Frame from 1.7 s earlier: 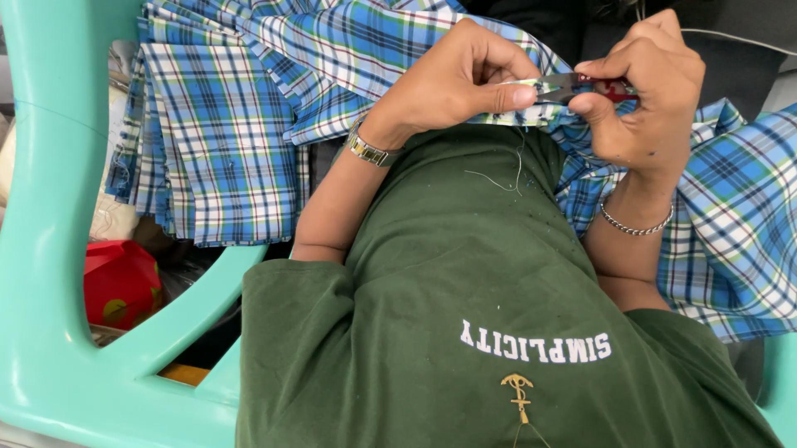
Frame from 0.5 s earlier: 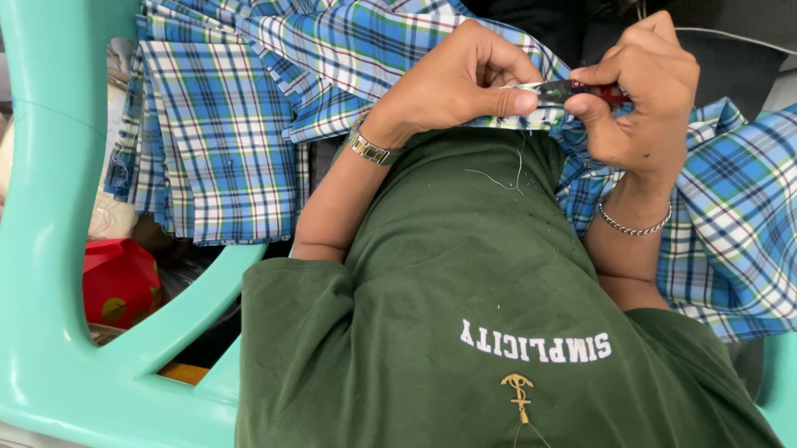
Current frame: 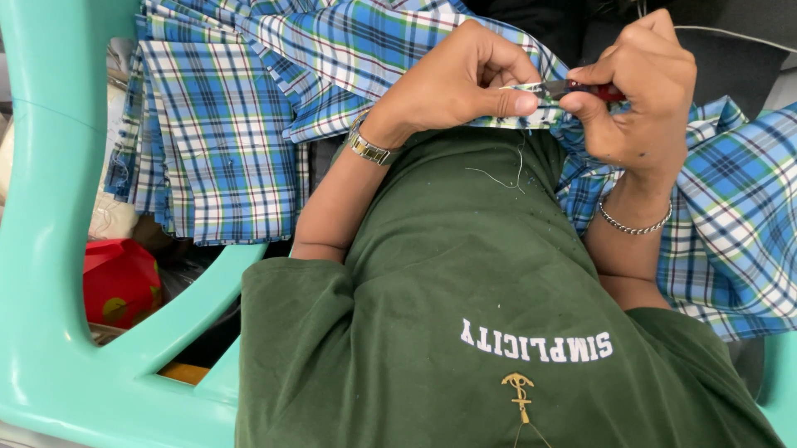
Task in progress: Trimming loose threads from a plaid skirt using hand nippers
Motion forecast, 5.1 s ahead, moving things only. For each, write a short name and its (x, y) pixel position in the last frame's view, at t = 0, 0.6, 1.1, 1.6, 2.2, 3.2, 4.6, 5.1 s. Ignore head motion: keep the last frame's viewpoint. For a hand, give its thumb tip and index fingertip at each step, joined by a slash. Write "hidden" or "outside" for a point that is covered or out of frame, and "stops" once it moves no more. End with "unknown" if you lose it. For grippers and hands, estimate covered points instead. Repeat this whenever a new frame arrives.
red-handled thread nippers: (579, 88) (595, 78) (696, 36) (626, 71) (614, 73) (597, 82) stops
blue plaid skirt: (540, 116) (542, 108) (545, 105) (548, 92) (544, 98) (542, 100) (540, 104) (541, 108)
left hand: (540, 111)/(534, 112) (539, 117)/(520, 111) (538, 115)/(517, 111) (529, 76)/(510, 87) (532, 64)/(523, 95) (540, 61)/(534, 93) (542, 66)/(482, 89) (544, 72)/(493, 104)
right hand: (567, 107)/(579, 82) (567, 132)/(577, 59) (661, 13)/outside (587, 60)/(600, 81) (619, 93)/(614, 55) (586, 96)/(598, 74) (584, 102)/(596, 74) (580, 100)/(592, 81)

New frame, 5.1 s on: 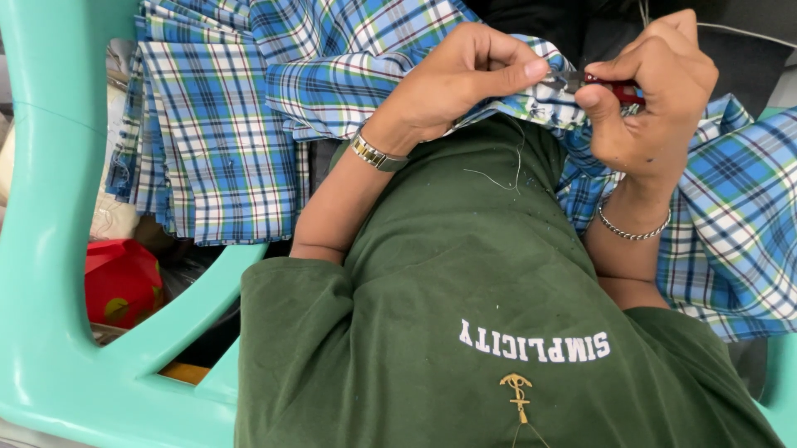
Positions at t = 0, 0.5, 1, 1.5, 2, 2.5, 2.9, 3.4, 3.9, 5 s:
red-handled thread nippers: (598, 85) (595, 87) (595, 87) (594, 88) (591, 91) (594, 93) (588, 100) (583, 101) (594, 86) (606, 86)
blue plaid skirt: (543, 106) (543, 109) (543, 111) (543, 113) (542, 114) (542, 117) (542, 123) (540, 124) (544, 115) (538, 106)
left hand: (547, 70)/(495, 101) (548, 79)/(530, 110) (546, 82)/(546, 100) (542, 91)/(531, 102) (540, 89)/(541, 104) (541, 95)/(539, 104) (545, 106)/(540, 113) (545, 110)/(545, 115) (537, 106)/(545, 110) (519, 90)/(547, 97)
right hand: (583, 98)/(595, 77) (580, 103)/(593, 77) (583, 105)/(594, 77) (584, 106)/(595, 78) (580, 105)/(590, 81) (585, 113)/(595, 82) (577, 117)/(587, 89) (568, 113)/(583, 92) (573, 123)/(569, 74) (596, 112)/(597, 72)

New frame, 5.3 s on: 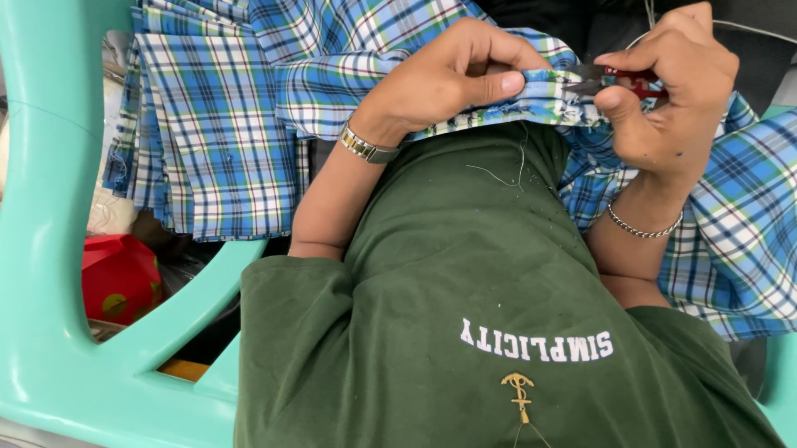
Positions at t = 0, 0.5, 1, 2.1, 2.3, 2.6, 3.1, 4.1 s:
red-handled thread nippers: (613, 81) (600, 85) (601, 91) (602, 86) (599, 86) (600, 88) (596, 91) (592, 95)
left hand: (524, 86)/(554, 86) (528, 90)/(557, 93) (529, 90)/(555, 93) (524, 92)/(559, 92) (523, 93)/(560, 94) (523, 92)/(560, 91) (527, 94)/(559, 95) (526, 99)/(551, 110)
right hand: (602, 108)/(605, 66) (591, 106)/(590, 73) (591, 110)/(590, 76) (590, 107)/(591, 73) (589, 105)/(588, 73) (588, 106)/(589, 75) (586, 111)/(585, 78) (581, 112)/(586, 83)

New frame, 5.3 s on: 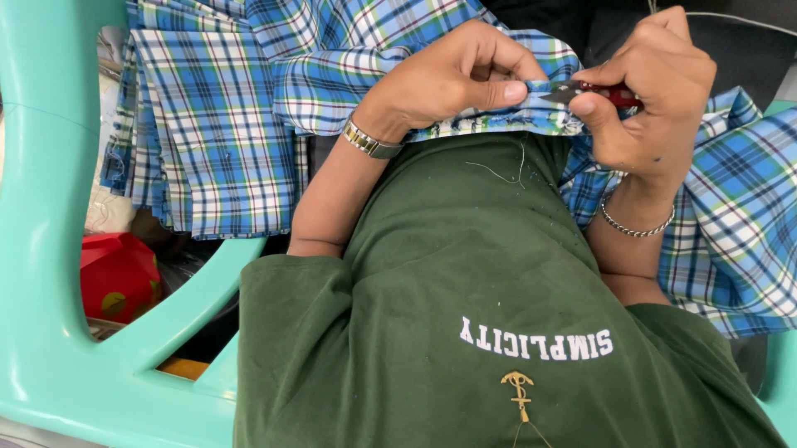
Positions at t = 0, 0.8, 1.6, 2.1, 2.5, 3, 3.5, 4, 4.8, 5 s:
red-handled thread nippers: (589, 93) (588, 94) (584, 94) (586, 95) (586, 94) (583, 96) (591, 93) (597, 85) (637, 76) (636, 89)
blue plaid skirt: (537, 113) (537, 115) (535, 117) (536, 118) (536, 119) (536, 119) (539, 118) (537, 112) (566, 108) (562, 108)
left hand: (528, 99)/(539, 114) (530, 100)/(537, 115) (529, 102)/(540, 116) (530, 102)/(542, 116) (530, 103)/(542, 119) (530, 106)/(544, 118) (532, 104)/(543, 118) (563, 90)/(533, 97) (559, 93)/(560, 90) (558, 83)/(557, 86)
right hand: (579, 111)/(582, 84) (579, 112)/(584, 87) (570, 113)/(581, 89) (570, 113)/(583, 88) (570, 115)/(585, 87) (570, 111)/(580, 93) (575, 107)/(587, 87) (558, 90)/(580, 84) (622, 117)/(631, 52) (615, 117)/(634, 70)

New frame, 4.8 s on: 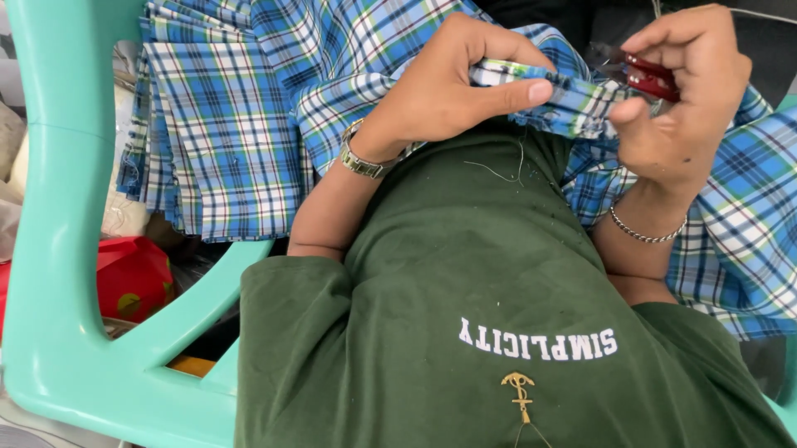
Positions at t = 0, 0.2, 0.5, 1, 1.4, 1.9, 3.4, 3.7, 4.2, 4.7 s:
red-handled thread nippers: (635, 72) (635, 85) (621, 84) (609, 90) (607, 83) (607, 82) (604, 85) (604, 84) (603, 87) (610, 89)
blue plaid skirt: (560, 106) (556, 106) (549, 100) (537, 97) stops
left hand: (552, 91)/(554, 88) (550, 81)/(552, 84) (546, 68)/(539, 88) (534, 45)/(478, 86) (532, 40)/(525, 84) (528, 31)/(465, 67) (535, 41)/(478, 76) (540, 44)/(467, 75) (540, 46)/(469, 81) (538, 46)/(470, 82)
right hand: (619, 114)/(630, 48) (612, 114)/(633, 66) (595, 111)/(620, 70) (578, 117)/(614, 76) (576, 105)/(609, 73) (576, 106)/(612, 72) (580, 92)/(605, 75) (579, 95)/(607, 76) (577, 94)/(606, 79) (580, 104)/(611, 78)

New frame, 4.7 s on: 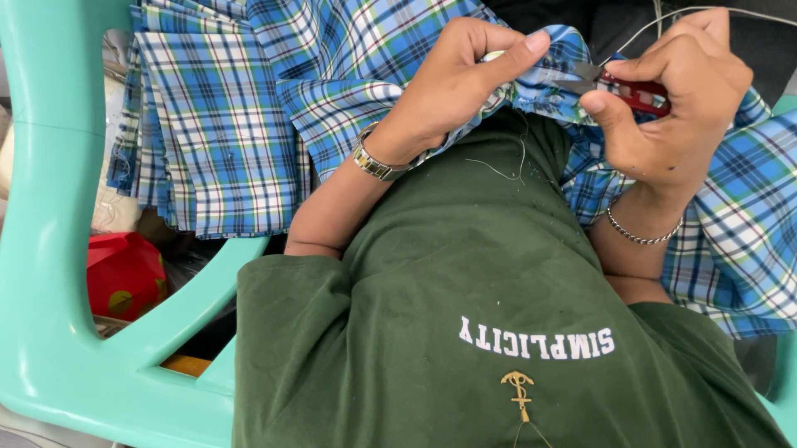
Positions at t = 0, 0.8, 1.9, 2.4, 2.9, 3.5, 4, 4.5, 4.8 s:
red-handled thread nippers: (615, 87) (607, 90) (607, 91) (605, 94) (611, 92) (614, 93) (611, 93) (607, 94) (596, 99)
blue plaid skirt: (542, 91) (540, 96) (540, 100) (539, 104) (540, 103) (540, 104) (538, 104) stops
right hand: (585, 101)/(616, 76) (583, 95)/(607, 82) (576, 106)/(607, 81) (573, 102)/(600, 88) (577, 113)/(610, 81) (587, 113)/(616, 82) (581, 112)/(613, 82) (576, 113)/(607, 83) (566, 113)/(594, 88)

